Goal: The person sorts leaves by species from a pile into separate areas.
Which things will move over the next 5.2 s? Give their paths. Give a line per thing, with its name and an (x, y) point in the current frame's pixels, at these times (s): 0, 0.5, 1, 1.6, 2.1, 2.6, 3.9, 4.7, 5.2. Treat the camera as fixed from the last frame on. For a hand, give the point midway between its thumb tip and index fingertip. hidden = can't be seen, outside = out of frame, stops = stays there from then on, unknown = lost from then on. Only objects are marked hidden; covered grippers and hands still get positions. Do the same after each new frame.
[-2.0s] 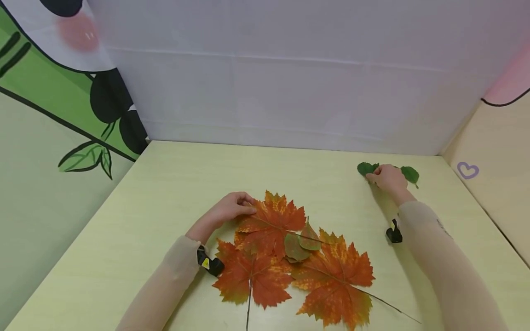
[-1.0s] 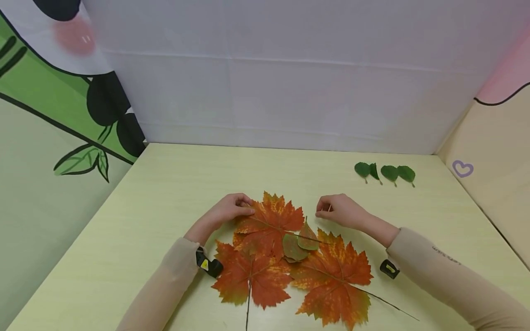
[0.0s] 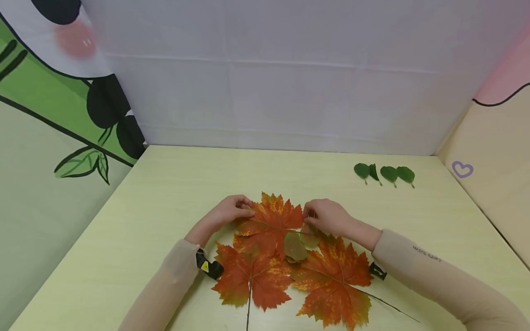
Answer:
small orange oval leaf: (310, 238) (316, 220) (323, 210) (319, 214) (315, 217) (314, 216) (378, 199) (407, 194) (407, 194)
right hand: (297, 220) (312, 205) (319, 196) (313, 211) (310, 213) (309, 219) (370, 193) (402, 186) (404, 185)

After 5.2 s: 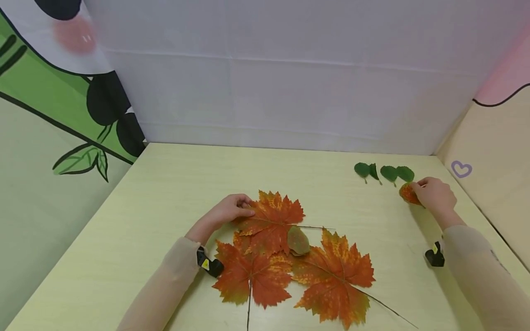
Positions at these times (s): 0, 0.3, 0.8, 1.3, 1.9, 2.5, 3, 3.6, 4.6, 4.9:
small orange oval leaf: (298, 241) (298, 241) (298, 241) (298, 241) (298, 241) (294, 237) (294, 239) (294, 232) (341, 204) (365, 195)
right hand: (404, 185) (408, 185) (399, 185) (355, 190) (307, 216) (288, 240) (286, 248) (289, 238) (338, 200) (362, 193)

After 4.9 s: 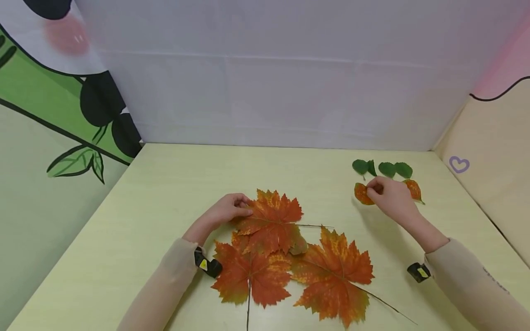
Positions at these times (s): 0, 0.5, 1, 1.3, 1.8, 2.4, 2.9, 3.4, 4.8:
small orange oval leaf: (363, 193) (389, 188) (392, 188) (390, 188) (391, 189) (393, 197) stops
small orange oval leaf: (299, 245) (299, 245) (299, 245) (299, 245) (299, 245) (299, 245) (299, 245) (293, 253) (324, 234)
right hand: (360, 190) (383, 183) (386, 183) (388, 184) (387, 183) (333, 208) (300, 238) (289, 256) (317, 231)

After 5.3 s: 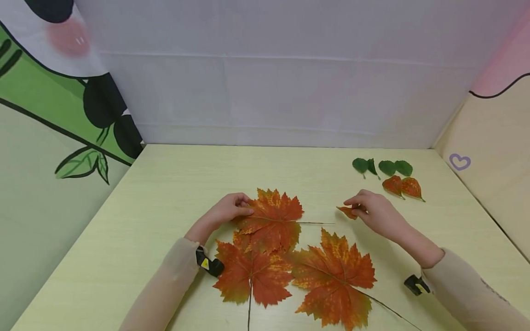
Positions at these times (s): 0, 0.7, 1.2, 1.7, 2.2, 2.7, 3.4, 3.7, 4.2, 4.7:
small orange oval leaf: (348, 211) (368, 191) (375, 187) stops
large orange maple leaf: (272, 220) (272, 220) (272, 220) (272, 220) (272, 220) (272, 218) (274, 216) (274, 211) (272, 205) (276, 200)
left hand: (246, 208) (246, 208) (247, 208) (247, 208) (247, 208) (247, 208) (250, 204) (249, 200) (247, 193) (244, 188)
right hand: (340, 207) (367, 197) (373, 192) (374, 192) (378, 189) (359, 194) (328, 236) (321, 248) (315, 267) (315, 278)

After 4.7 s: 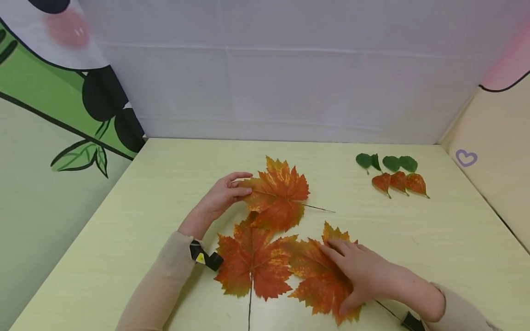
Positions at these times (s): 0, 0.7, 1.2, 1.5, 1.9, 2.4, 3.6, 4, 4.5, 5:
large orange maple leaf: (277, 196) (272, 189) (273, 188) (272, 182) (243, 163) (196, 155) (193, 162) (191, 164) (197, 171) (201, 172)
left hand: (244, 182) (236, 174) (234, 171) (232, 165) (205, 139) (177, 121) (178, 131) (177, 134) (183, 143) (183, 152)
right hand: (317, 274) (323, 254) (309, 246) (308, 249) (308, 247) (308, 245) stops

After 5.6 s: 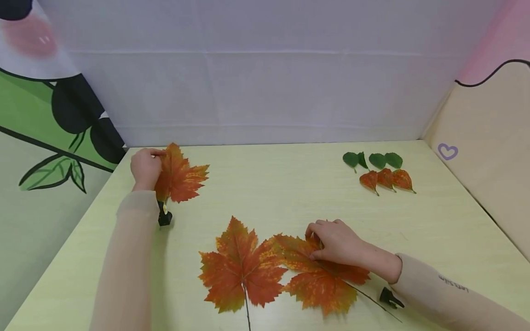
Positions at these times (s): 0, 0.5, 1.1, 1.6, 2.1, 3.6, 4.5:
large orange maple leaf: (323, 271) (323, 271) (324, 270) (326, 265) (328, 263) stops
large red-orange maple leaf: (241, 268) (241, 268) (241, 268) (241, 268) (242, 268) (261, 280) (253, 260)
left hand: (154, 155) (156, 157) (173, 175) (190, 207) (205, 250) (230, 257) (230, 232)
right hand: (301, 248) (301, 248) (304, 237) (308, 232) stops

